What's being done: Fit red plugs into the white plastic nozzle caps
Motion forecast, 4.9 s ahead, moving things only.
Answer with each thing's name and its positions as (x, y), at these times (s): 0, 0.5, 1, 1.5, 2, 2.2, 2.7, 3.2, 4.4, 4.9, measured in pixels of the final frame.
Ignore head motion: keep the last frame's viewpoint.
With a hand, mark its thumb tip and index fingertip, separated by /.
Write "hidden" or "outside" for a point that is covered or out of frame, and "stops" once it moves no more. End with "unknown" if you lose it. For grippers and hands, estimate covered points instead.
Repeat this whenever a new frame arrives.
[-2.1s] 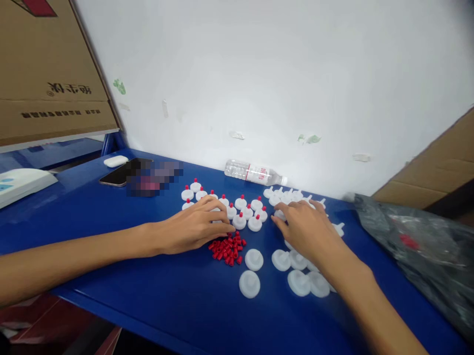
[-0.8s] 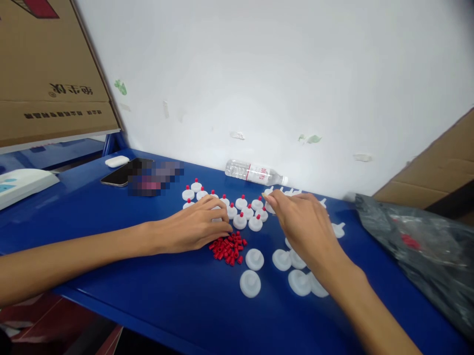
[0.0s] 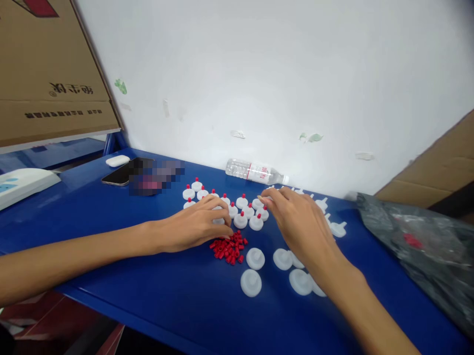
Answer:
white plastic nozzle cap: (265, 198) (263, 198) (261, 204) (245, 210) (243, 212) (241, 215) (239, 215) hidden (278, 210) (270, 228)
small red plug: hidden hidden (230, 226) (225, 215) (231, 214) (231, 216) (230, 221) hidden hidden (275, 221)
left hand: (228, 235)/(231, 238) (228, 235)/(230, 237) (227, 230)/(230, 229) (224, 218)/(232, 216) (227, 219)/(236, 215) (227, 222)/(235, 218) (232, 227)/(237, 199) (232, 247)/(245, 218) (225, 234)/(241, 233) (226, 236)/(239, 239)
right hand: (264, 200)/(265, 199) (263, 200)/(258, 187) (260, 206)/(255, 183) (256, 214)/(234, 195) (254, 216)/(233, 190) (252, 218)/(230, 194) (252, 215)/(232, 198) (241, 226)/(218, 218) (279, 202)/(283, 205) (271, 199)/(279, 212)

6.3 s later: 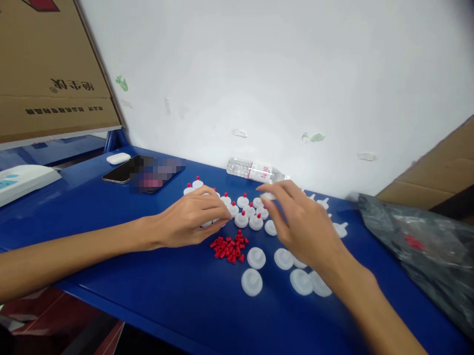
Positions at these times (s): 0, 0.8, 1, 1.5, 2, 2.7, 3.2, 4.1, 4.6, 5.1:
white plastic nozzle cap: (268, 196) (247, 208) (246, 210) (243, 212) (233, 209) (259, 211) (275, 213) stops
small red plug: hidden (232, 204) (233, 202) (227, 207) hidden hidden hidden (277, 208) stops
left hand: (225, 221)/(234, 223) (223, 210)/(233, 204) (222, 210)/(234, 203) (223, 208)/(233, 206) (221, 209)/(230, 211) (227, 228)/(245, 227) (225, 229)/(247, 232) (226, 230)/(231, 234) (226, 231)/(229, 235) (227, 221)/(236, 220)
right hand: (267, 201)/(260, 191) (261, 217)/(240, 200) (255, 218)/(237, 200) (255, 219)/(237, 208) (256, 222)/(231, 222) (280, 198)/(286, 213) (276, 196)/(286, 220) (285, 198)/(284, 195) (284, 198)/(280, 206) (273, 200)/(267, 190)

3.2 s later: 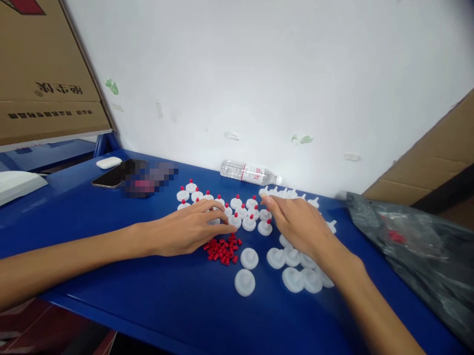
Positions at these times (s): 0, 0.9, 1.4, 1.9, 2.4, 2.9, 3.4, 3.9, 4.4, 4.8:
white plastic nozzle cap: hidden hidden hidden (266, 195) (234, 215) (231, 214) (224, 214) (260, 203) stops
left hand: (217, 232)/(238, 233) (218, 233)/(223, 236) (218, 233)/(221, 237) (219, 223)/(228, 222) (214, 210)/(224, 206) (215, 211)/(225, 207) (212, 216)/(210, 232) (217, 220)/(228, 219) (218, 232)/(229, 231) (219, 237)/(232, 235)
right hand: (266, 197)/(276, 220) (276, 199)/(275, 196) (274, 199)/(272, 207) (263, 201)/(257, 192) (245, 221)/(222, 203) (252, 223)/(221, 205) (241, 227)/(213, 220) (260, 205)/(250, 199) (265, 200)/(266, 217) (266, 198)/(270, 215)

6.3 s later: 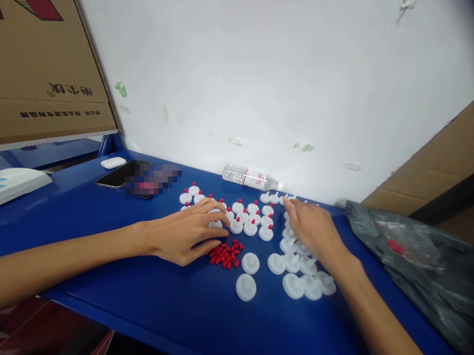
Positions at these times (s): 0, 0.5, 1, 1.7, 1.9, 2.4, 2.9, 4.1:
white plastic nozzle cap: hidden hidden (295, 205) (286, 195) (266, 200) (236, 220) (234, 218) (269, 198)
left hand: (218, 243)/(231, 241) (218, 233)/(225, 236) (221, 233)/(223, 235) (218, 223)/(223, 223) (218, 219)/(225, 219) (222, 218)/(232, 208) (221, 218)/(225, 217) (220, 218)/(222, 216)
right hand: (287, 202)/(289, 210) (282, 205)/(287, 215) (284, 199)/(287, 199) (283, 197)/(277, 187) (267, 206)/(265, 184) (240, 227)/(229, 205) (238, 228)/(227, 209) (266, 203)/(258, 189)

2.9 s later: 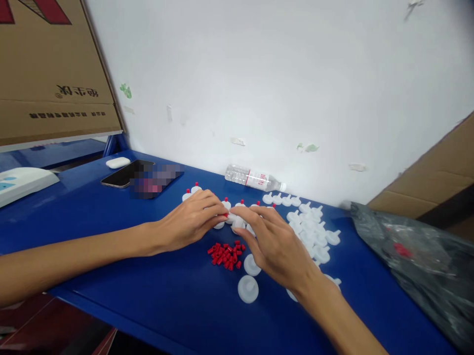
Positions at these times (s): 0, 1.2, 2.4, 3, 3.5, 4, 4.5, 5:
white plastic nozzle cap: (237, 219) (272, 199) hidden hidden hidden hidden hidden hidden
left hand: (223, 219)/(228, 218) (223, 218)/(224, 217) (222, 221)/(224, 226) stops
right hand: (241, 229)/(230, 210) (269, 204)/(261, 190) (280, 202)/(280, 216) (278, 204)/(274, 201) (275, 203)/(269, 214) (277, 200)/(271, 206) (265, 210)/(273, 222) (261, 215)/(271, 217)

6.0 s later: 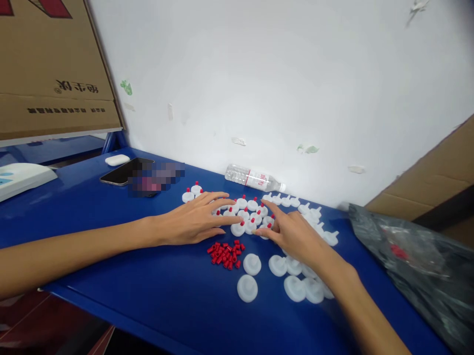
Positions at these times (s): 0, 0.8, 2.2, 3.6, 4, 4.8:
white plastic nozzle cap: hidden hidden hidden (277, 193) (259, 207) (252, 216)
bunch of white caps with red plugs: (232, 211) (232, 210) (231, 207) (219, 196) (212, 198) (212, 201)
left hand: (221, 230)/(241, 222) (220, 230)/(236, 225) (219, 222)/(231, 217) (218, 212)/(230, 210) (213, 206)/(225, 205) (210, 196)/(219, 201)
right hand: (257, 229)/(260, 201) (257, 231)/(264, 219) (257, 226)/(270, 230) (269, 195)/(272, 191) (255, 208)/(252, 207) (248, 217)/(245, 217)

